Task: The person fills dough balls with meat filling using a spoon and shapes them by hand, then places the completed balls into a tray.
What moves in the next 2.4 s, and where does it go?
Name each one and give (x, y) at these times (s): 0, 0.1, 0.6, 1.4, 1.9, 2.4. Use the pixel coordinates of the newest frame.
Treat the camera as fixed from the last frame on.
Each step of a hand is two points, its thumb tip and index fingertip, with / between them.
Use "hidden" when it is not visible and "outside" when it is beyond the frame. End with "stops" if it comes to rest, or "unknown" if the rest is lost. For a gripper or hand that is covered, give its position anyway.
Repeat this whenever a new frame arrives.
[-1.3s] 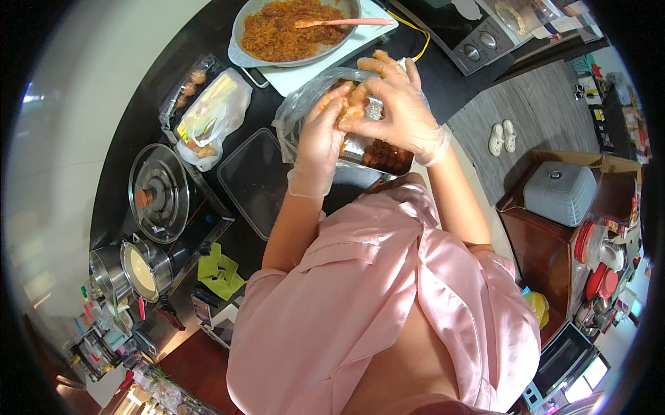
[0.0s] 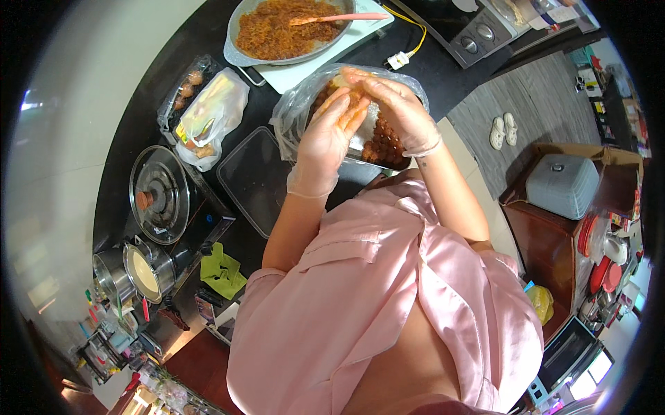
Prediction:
left hand: (338, 98)/(348, 88) (335, 94)/(351, 86) (290, 95)/(350, 83) (291, 97)/(350, 79) (293, 94)/(356, 83) (283, 94)/(347, 77)
right hand: (367, 84)/(349, 77) (369, 80)/(351, 71) (346, 120)/(341, 83) (348, 120)/(349, 77) (339, 135)/(336, 85) (340, 142)/(335, 92)

